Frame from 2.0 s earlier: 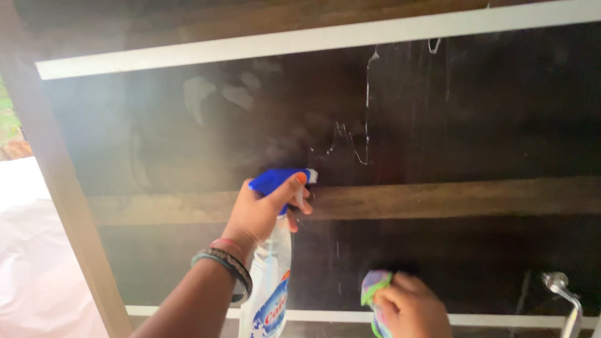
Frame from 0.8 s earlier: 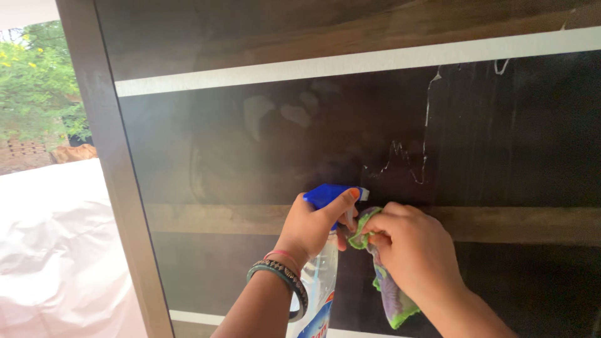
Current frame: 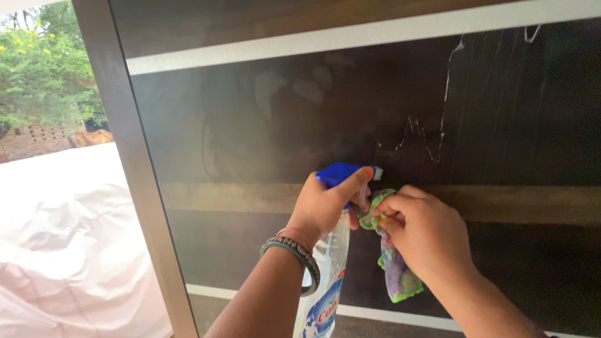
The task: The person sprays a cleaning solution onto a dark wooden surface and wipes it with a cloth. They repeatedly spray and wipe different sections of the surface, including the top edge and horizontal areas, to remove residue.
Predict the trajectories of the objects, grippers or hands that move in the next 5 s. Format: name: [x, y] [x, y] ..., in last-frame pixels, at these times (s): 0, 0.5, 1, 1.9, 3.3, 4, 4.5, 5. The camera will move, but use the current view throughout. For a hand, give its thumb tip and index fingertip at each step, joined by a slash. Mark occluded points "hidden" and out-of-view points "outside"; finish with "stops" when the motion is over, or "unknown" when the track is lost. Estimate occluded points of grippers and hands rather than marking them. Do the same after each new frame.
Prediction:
clear spray bottle with blue nozzle: [331, 258] [322, 261] [225, 249] [225, 246] [219, 251] [182, 263] stops
floral cloth with green trim: [393, 255] [387, 261] [372, 245] [366, 300] [301, 211] [298, 309] [258, 219] [252, 302]
left hand: [369, 171]/[366, 196] [367, 176]/[366, 197] [263, 165]/[271, 183] [267, 176]/[271, 193] [260, 179]/[264, 197] [218, 200]/[225, 213] [212, 197]/[220, 210] [214, 198]/[219, 215]
right hand: [378, 220]/[379, 219] [374, 228]/[378, 227] [361, 215]/[365, 212] [343, 318]/[340, 316] [302, 193]/[299, 188] [273, 319]/[274, 319] [254, 197]/[254, 193] [250, 301]/[244, 302]

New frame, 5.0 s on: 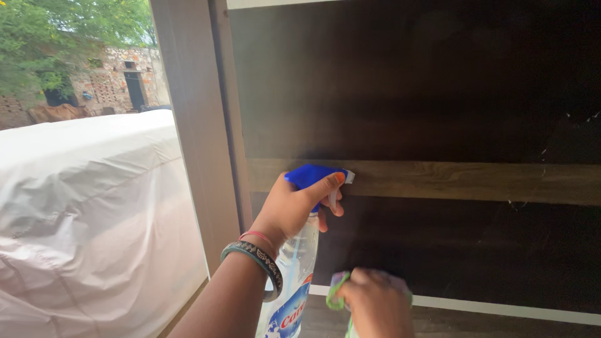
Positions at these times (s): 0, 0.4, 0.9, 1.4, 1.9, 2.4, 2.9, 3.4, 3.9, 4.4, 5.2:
clear spray bottle with blue nozzle: [297, 258] [292, 256] [252, 244] [248, 243] [241, 248] [238, 236] [205, 260] [215, 268] [235, 261] [233, 258] [245, 245]
floral cloth with green trim: [349, 296] [362, 234] [329, 274] [316, 262] [303, 270] [300, 257] [303, 250] [335, 239] [319, 243] [310, 269] [393, 198]
left hand: [340, 176]/[335, 197] [337, 176]/[337, 190] [278, 160]/[283, 173] [272, 156]/[278, 173] [270, 161]/[278, 169] [271, 161]/[273, 179] [210, 181]/[227, 199] [247, 190]/[255, 206] [268, 180]/[273, 197] [267, 181]/[273, 196] [270, 177]/[275, 196]
right hand: [347, 295]/[339, 296] [365, 214]/[358, 208] [334, 269]/[324, 267] [332, 255]/[321, 246] [304, 256]/[293, 251] [308, 260]/[303, 260] [305, 245]/[296, 240] [330, 265]/[322, 253] [322, 249]/[305, 236] [282, 301]/[283, 294] [359, 234]/[379, 205]

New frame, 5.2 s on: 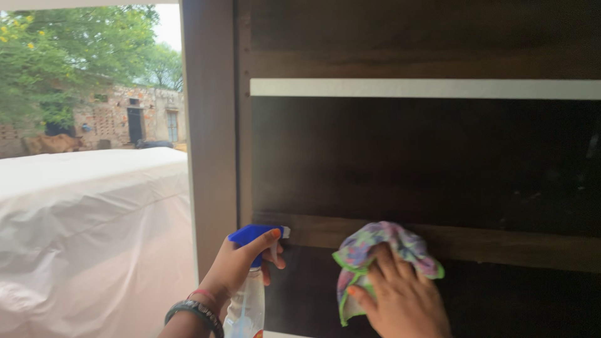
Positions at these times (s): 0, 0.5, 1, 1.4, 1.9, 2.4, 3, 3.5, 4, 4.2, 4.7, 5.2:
clear spray bottle with blue nozzle: [247, 296] [319, 245] [321, 223] [322, 216] [324, 215] [324, 219] [458, 156] [473, 145] [463, 147] [465, 142] [467, 142] [460, 156]
floral cloth with green trim: [383, 255] [506, 236] [513, 226] [516, 169] [416, 178] [419, 197] outside outside outside outside [597, 84] [530, 176]
left hand: [275, 232]/[277, 249] [360, 163]/[359, 186] [356, 144]/[353, 165] [357, 142]/[353, 164] [357, 142]/[355, 164] [357, 141]/[354, 164] [504, 66]/[491, 97] [509, 47]/[496, 85] [504, 50]/[489, 87] [507, 49]/[490, 83] [506, 53]/[488, 88] [502, 49]/[486, 85]
right hand: [352, 289]/[370, 261] [450, 260]/[480, 217] [451, 251]/[497, 203] [454, 170]/[472, 151] [372, 213]/[379, 180] [386, 235]/[399, 202] [596, 163]/outside outside outside outside [530, 109]/[543, 83] [525, 205]/[506, 174]

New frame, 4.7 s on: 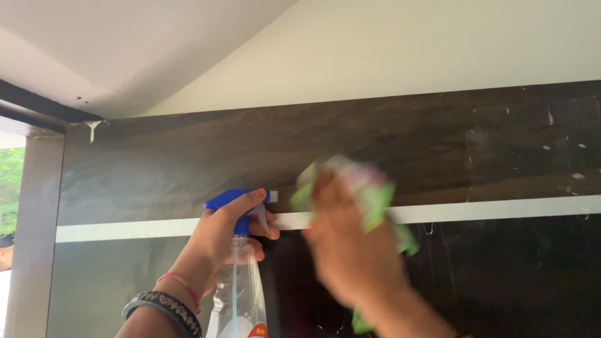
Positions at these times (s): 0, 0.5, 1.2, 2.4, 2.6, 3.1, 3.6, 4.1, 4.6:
clear spray bottle with blue nozzle: [239, 277] [237, 292] [239, 290] [239, 279] [238, 292] [239, 300] [241, 308] stops
floral cloth with green trim: [362, 207] [319, 305] [424, 194] [389, 218] [370, 242] [361, 297] [381, 304] [383, 308] [389, 317]
right hand: [314, 233]/[321, 208] outside/[290, 306] [380, 197]/[389, 163] [339, 210]/[352, 166] [318, 240]/[320, 195] outside/[320, 289] outside/[328, 329] [330, 329]/[326, 326] outside/[319, 333]

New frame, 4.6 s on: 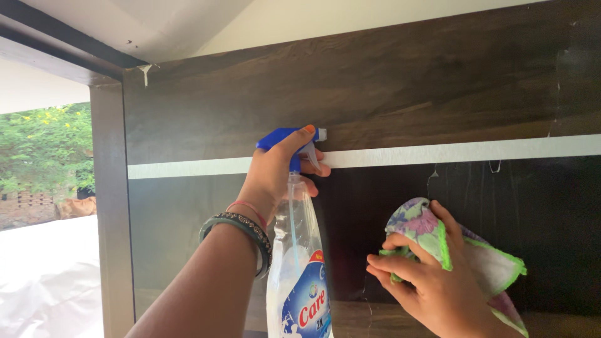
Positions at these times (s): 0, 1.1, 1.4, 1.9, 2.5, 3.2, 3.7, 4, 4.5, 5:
clear spray bottle with blue nozzle: [298, 239] [298, 234] [296, 235] [293, 228] [293, 230] [290, 219] [295, 220] stops
floral cloth with green trim: [446, 252] [512, 198] [513, 214] [505, 211] [504, 247] [520, 130] [582, 209] [504, 251] [457, 183] [537, 152]
right hand: [371, 272]/[373, 263] [442, 214]/[465, 156] [445, 233]/[457, 166] [456, 254]/[441, 183] [445, 270]/[456, 209] [454, 136]/[453, 74] [523, 201]/[567, 143] [447, 270]/[491, 215] [406, 206]/[397, 133] [472, 146]/[495, 80]

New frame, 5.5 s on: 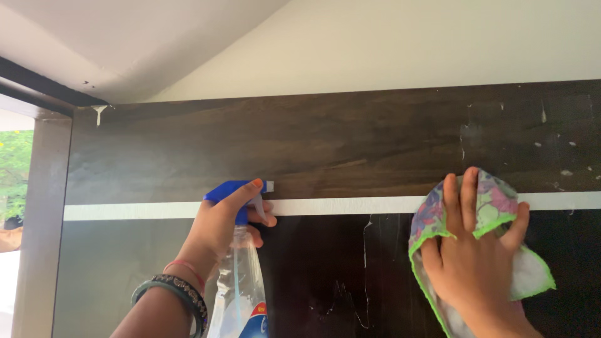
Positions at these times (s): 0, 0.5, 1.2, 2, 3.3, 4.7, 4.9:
clear spray bottle with blue nozzle: [239, 272] [237, 274] [240, 263] [239, 273] outside outside outside
floral cloth with green trim: [474, 239] [432, 297] [470, 215] [463, 279] outside outside outside
left hand: [256, 181]/[264, 198] [256, 183]/[263, 202] [260, 177]/[267, 201] [256, 180]/[264, 199] [280, 302]/[288, 313] [276, 313]/[277, 334] [273, 315]/[277, 324]
right hand: [431, 233]/[454, 180] [382, 308]/[408, 252] [416, 201]/[446, 138] [410, 276]/[438, 216] outside outside outside

